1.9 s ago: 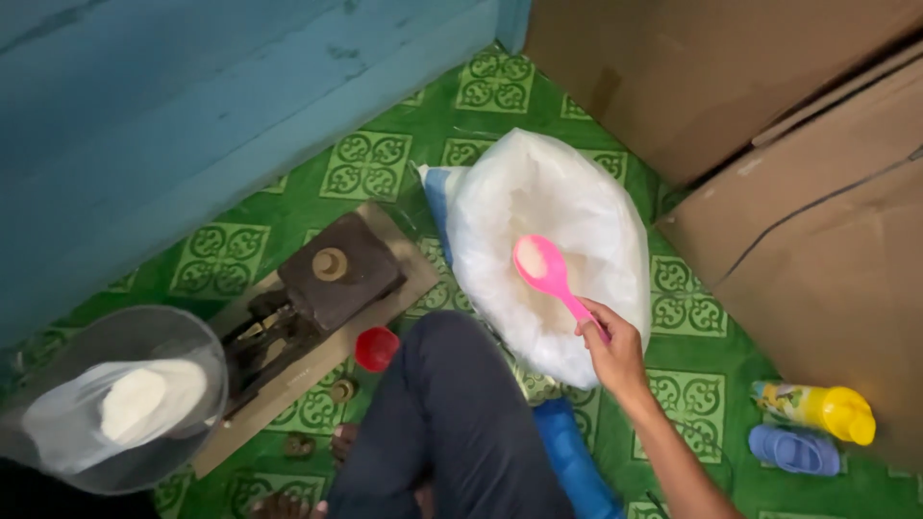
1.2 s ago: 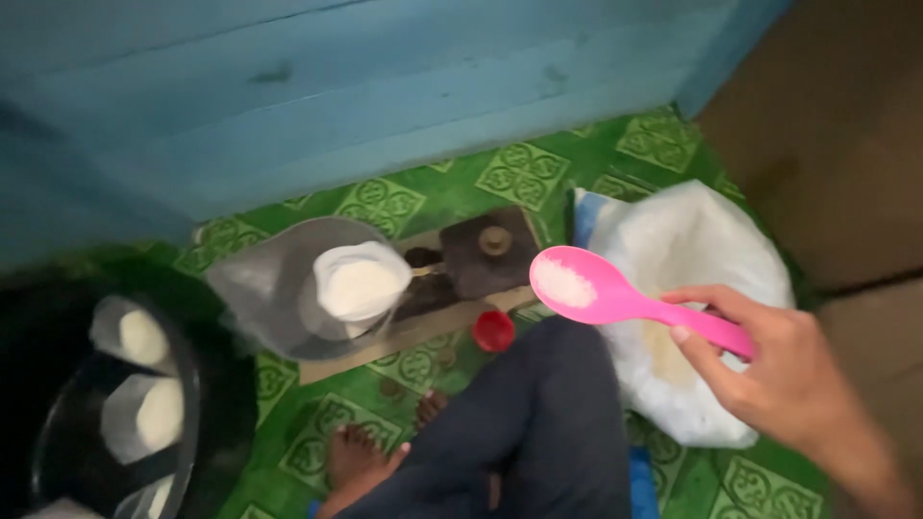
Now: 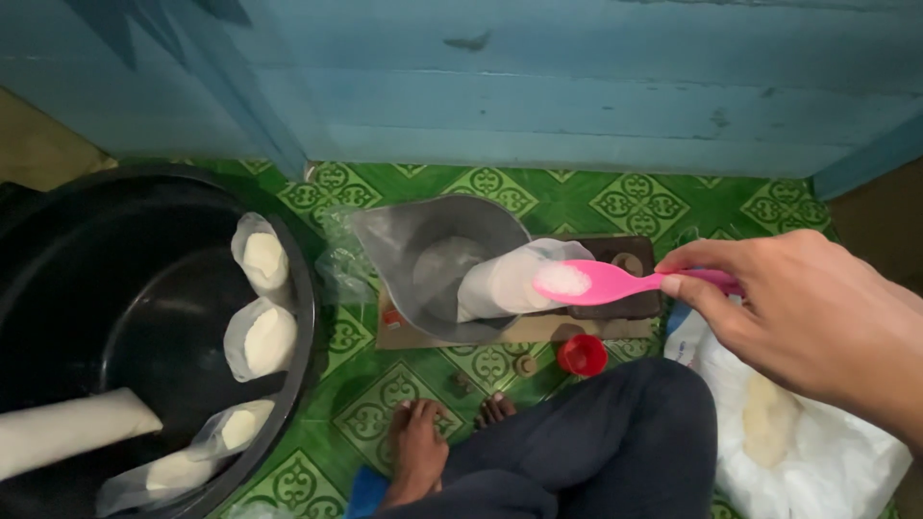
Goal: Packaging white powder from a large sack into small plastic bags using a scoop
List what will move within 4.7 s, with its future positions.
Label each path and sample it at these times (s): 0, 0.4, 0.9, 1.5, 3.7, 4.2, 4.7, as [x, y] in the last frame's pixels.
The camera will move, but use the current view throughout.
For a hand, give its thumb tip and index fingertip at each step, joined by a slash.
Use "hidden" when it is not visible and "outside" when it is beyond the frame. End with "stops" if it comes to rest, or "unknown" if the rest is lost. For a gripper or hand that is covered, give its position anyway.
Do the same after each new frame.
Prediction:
pink plastic spoon: [617, 283] [603, 274] [585, 271] [708, 292] [802, 426] [815, 411] [851, 354]
left hand: [426, 439]/[445, 422] [429, 439]/[449, 434] [439, 436]/[452, 440] [460, 439]/[452, 454] unknown
right hand: [668, 278]/[670, 282] [646, 265]/[648, 265] [627, 266]/[625, 258] [784, 323]/[762, 312] [813, 471]/[806, 447] [839, 470]/[836, 441] [908, 403]/[904, 372]

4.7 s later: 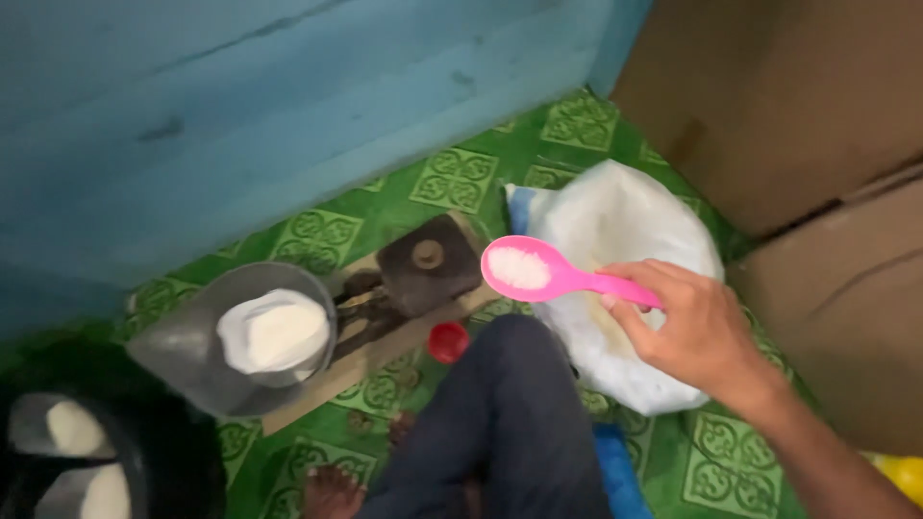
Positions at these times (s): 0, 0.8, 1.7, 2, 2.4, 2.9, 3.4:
pink plastic spoon: [560, 278] [311, 322] [251, 337] [247, 337] [264, 327] [266, 327] [283, 323]
left hand: [359, 483]/[346, 491] [380, 481]/[359, 511] [379, 482]/[353, 518] [378, 482]/outside [378, 482]/[349, 517] [378, 481]/[356, 516] [380, 482]/[360, 505]
right hand: [608, 301]/[602, 273] [343, 316]/[360, 293] [270, 341]/[279, 308] [263, 345]/[272, 313] [287, 333]/[293, 301] [323, 340]/[292, 311] [341, 328]/[312, 303]

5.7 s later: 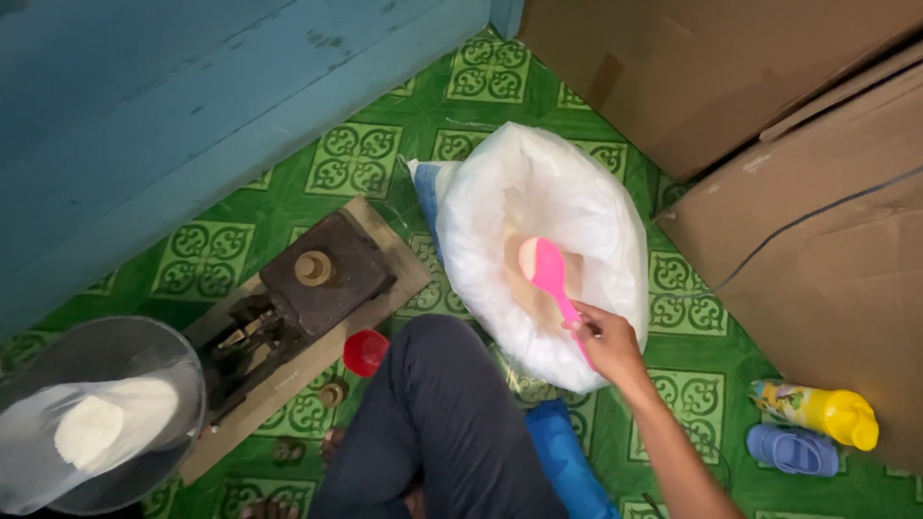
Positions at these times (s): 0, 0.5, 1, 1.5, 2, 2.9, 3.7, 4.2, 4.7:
pink plastic spoon: [554, 285] [552, 278] [469, 299] [198, 396] [27, 497] outside [8, 498] outside [75, 463]
right hand: [573, 323]/[569, 301] [585, 323]/[577, 300] [520, 325]/[513, 295] [271, 407]/[242, 360] [41, 506]/[82, 449] outside/[48, 456] [11, 506]/[55, 446] outside/[30, 460] [123, 483]/[123, 425]

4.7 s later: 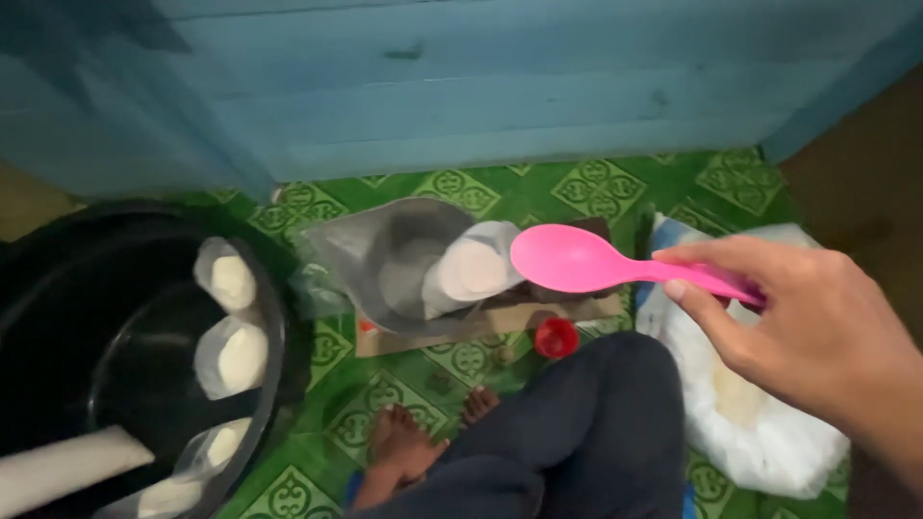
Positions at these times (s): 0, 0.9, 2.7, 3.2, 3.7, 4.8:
pink plastic spoon: [609, 267] [774, 370] [796, 328] [707, 266] [580, 244] [524, 248]
left hand: [451, 440]/[417, 458] [385, 402]/[384, 411] [396, 404]/[395, 410] [412, 402]/[414, 408] [449, 431]/[429, 437] [454, 434]/[433, 452]
right hand: [675, 292]/[661, 260] [796, 412]/[789, 398] [837, 372]/[840, 357] [771, 306]/[779, 282] [635, 272]/[635, 246] [570, 269]/[571, 240]

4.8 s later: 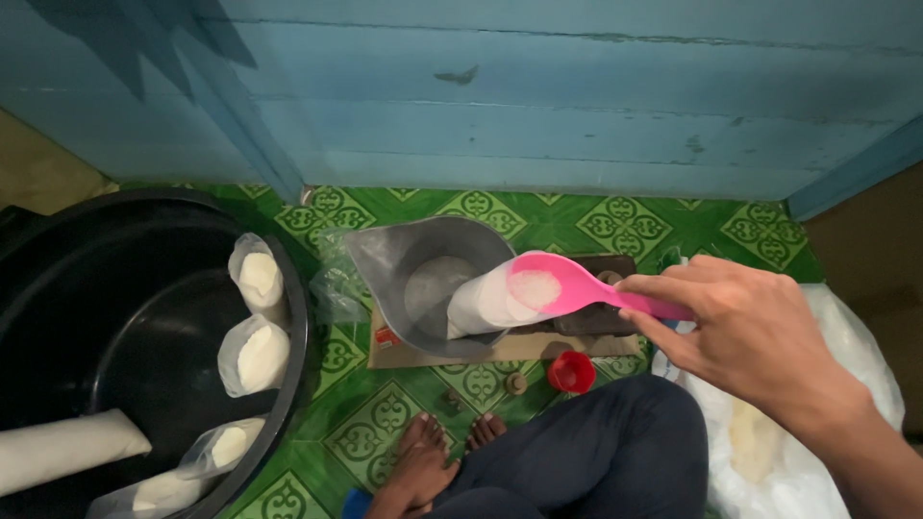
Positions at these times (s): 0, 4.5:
pink plastic spoon: [580, 288] [749, 332]
left hand: [463, 463]/[439, 479] [443, 443]/[437, 448]
right hand: [627, 315]/[630, 286] [811, 378]/[816, 360]

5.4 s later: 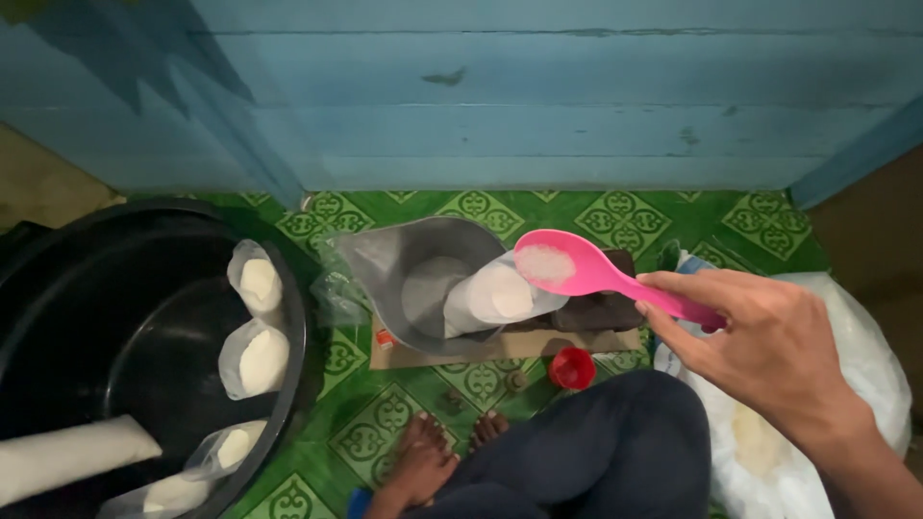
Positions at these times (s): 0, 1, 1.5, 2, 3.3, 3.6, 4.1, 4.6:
pink plastic spoon: [597, 275] [586, 274] [677, 272] [834, 361] [786, 416] [805, 419] [826, 386] [726, 337]
left hand: [460, 456]/[448, 456] [460, 454]/[449, 467] [453, 446]/[440, 457] [405, 408]/[410, 419] [410, 412]/[408, 431] [405, 410]/[408, 424] [413, 421]/[414, 431] [441, 444]/[437, 451]
right hand: [651, 307]/[647, 279] [643, 307]/[637, 289] [728, 316]/[734, 295] [869, 411]/[864, 396] [807, 475]/[799, 447] [833, 485]/[824, 462] [878, 444]/[875, 418] [804, 379]/[785, 353]

